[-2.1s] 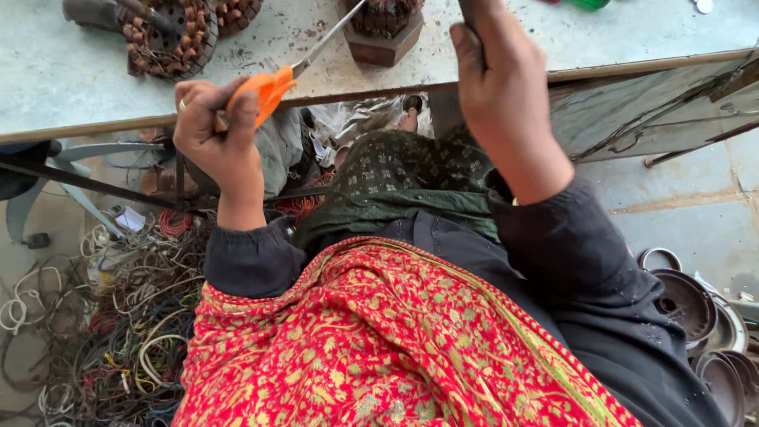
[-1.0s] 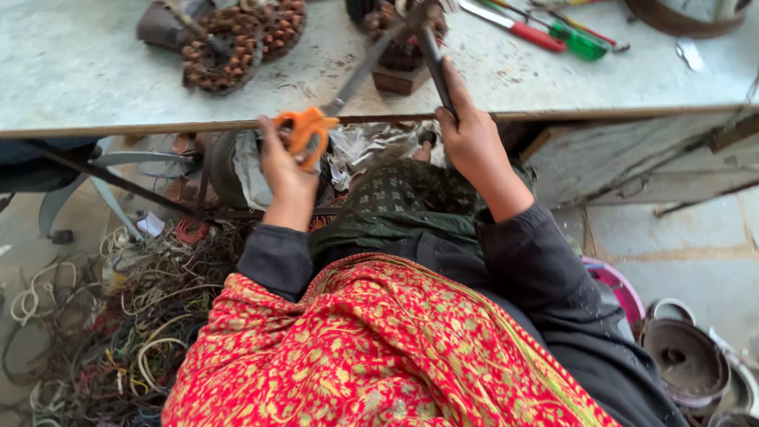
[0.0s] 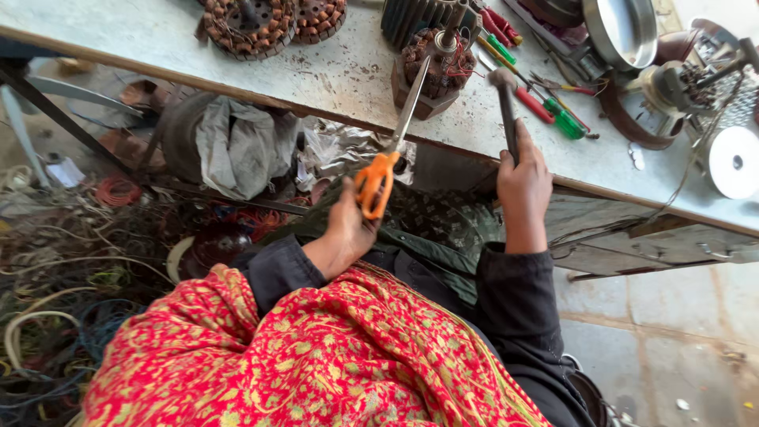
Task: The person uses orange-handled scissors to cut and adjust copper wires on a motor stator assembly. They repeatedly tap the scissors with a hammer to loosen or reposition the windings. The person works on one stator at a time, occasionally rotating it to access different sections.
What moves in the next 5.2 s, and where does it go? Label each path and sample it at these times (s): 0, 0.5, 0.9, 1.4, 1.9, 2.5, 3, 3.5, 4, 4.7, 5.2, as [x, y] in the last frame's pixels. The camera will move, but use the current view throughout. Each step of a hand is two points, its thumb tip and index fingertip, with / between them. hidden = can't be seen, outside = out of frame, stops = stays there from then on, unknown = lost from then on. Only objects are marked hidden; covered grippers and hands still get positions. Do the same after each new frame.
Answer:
orange-handled scissors: [391, 151] [377, 143] [412, 178] [452, 182] [468, 187] [475, 176] [493, 171] [483, 186] [466, 193] [472, 187] [476, 186]
metal claw hammer: [508, 116] [522, 141] stops
copper-wound motor stator: [438, 62] [438, 62] [438, 62] [438, 62] [438, 62] [436, 57] [445, 62] [437, 64] [453, 67] [451, 70] [452, 76]
left hand: [346, 180]/[368, 183] [291, 170]/[315, 168] [374, 223]/[382, 214] [414, 254]/[417, 221] [413, 89]/[405, 26] [438, 98]/[424, 58] [418, 83]/[414, 49] [458, 96]/[451, 71] [457, 83]/[453, 75] [458, 46]/[442, 26] [471, 50]/[461, 44]
right hand: [504, 151]/[523, 117] [464, 156]/[471, 134] [396, 209]/[398, 185] [428, 226]/[436, 192] [464, 233]/[466, 198] [477, 215]/[475, 186] [491, 216]/[492, 186] [476, 227]/[482, 196] [468, 238]/[472, 201] [496, 225]/[469, 205] [465, 234]/[491, 191]

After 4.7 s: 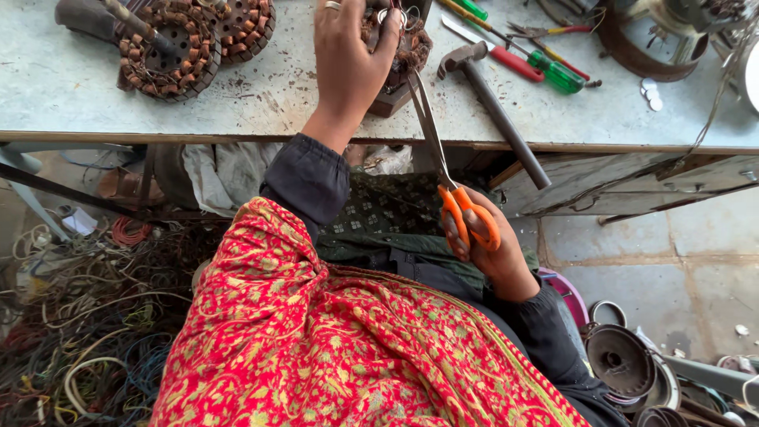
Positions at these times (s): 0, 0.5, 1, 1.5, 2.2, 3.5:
orange-handled scissors: [442, 172] [448, 169] [456, 166] [462, 164] [432, 145] [440, 151]
left hand: [394, 13]/outside [411, 14]/[400, 8] [407, 20]/[400, 23] [401, 14]/[390, 37] [400, 16]/[405, 11] [401, 25]/[405, 12]
right hand: [473, 213]/[444, 190] [445, 221]/[464, 172] [457, 216]/[472, 166] [457, 211]/[471, 159] [428, 206]/[444, 158] [501, 177]/[445, 172]

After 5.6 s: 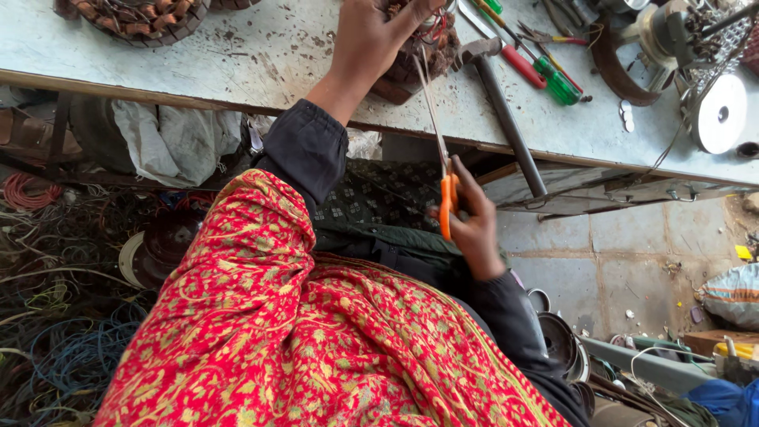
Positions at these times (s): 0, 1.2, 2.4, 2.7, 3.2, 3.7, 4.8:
orange-handled scissors: [444, 160] [478, 176] [465, 179] [477, 181] [464, 177] [458, 173] [472, 152]
copper-wound motor stator: [421, 38] [424, 45] [440, 52] [435, 48] [403, 44] stops
left hand: [434, 16]/outside [437, 62]/outside [431, 56]/[426, 49] [421, 55]/[418, 48] [418, 20]/outside [439, 23]/outside [442, 7]/outside
right hand: [424, 208]/[450, 156] [446, 224]/[487, 186] [453, 233]/[489, 185] [465, 236]/[502, 188] [461, 232]/[485, 186] [449, 234]/[471, 183] [490, 197]/[478, 168]

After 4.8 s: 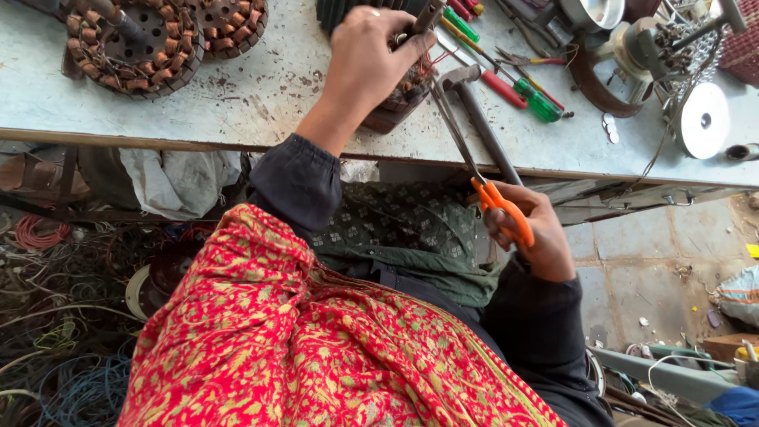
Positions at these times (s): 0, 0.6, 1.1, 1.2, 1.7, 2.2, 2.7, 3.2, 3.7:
orange-handled scissors: [473, 170] [427, 186] [464, 198] [473, 202] [464, 185] [461, 191] [457, 179] [443, 181] [458, 157]
left hand: [431, 39]/[414, 30] [426, 36]/[414, 31] [422, 50]/[419, 26] [416, 47]/[416, 30] [441, 60]/[406, 16] [419, 32]/[392, 49] [426, 33]/[400, 50] [432, 49]/[416, 46] [423, 89]/[421, 25]
right hand: [494, 213]/[481, 185] [412, 237]/[435, 187] [457, 254]/[469, 202] [464, 255]/[479, 204] [452, 234]/[474, 190] [461, 245]/[481, 190] [464, 227]/[453, 192] [503, 216]/[451, 212] [518, 184]/[477, 190]

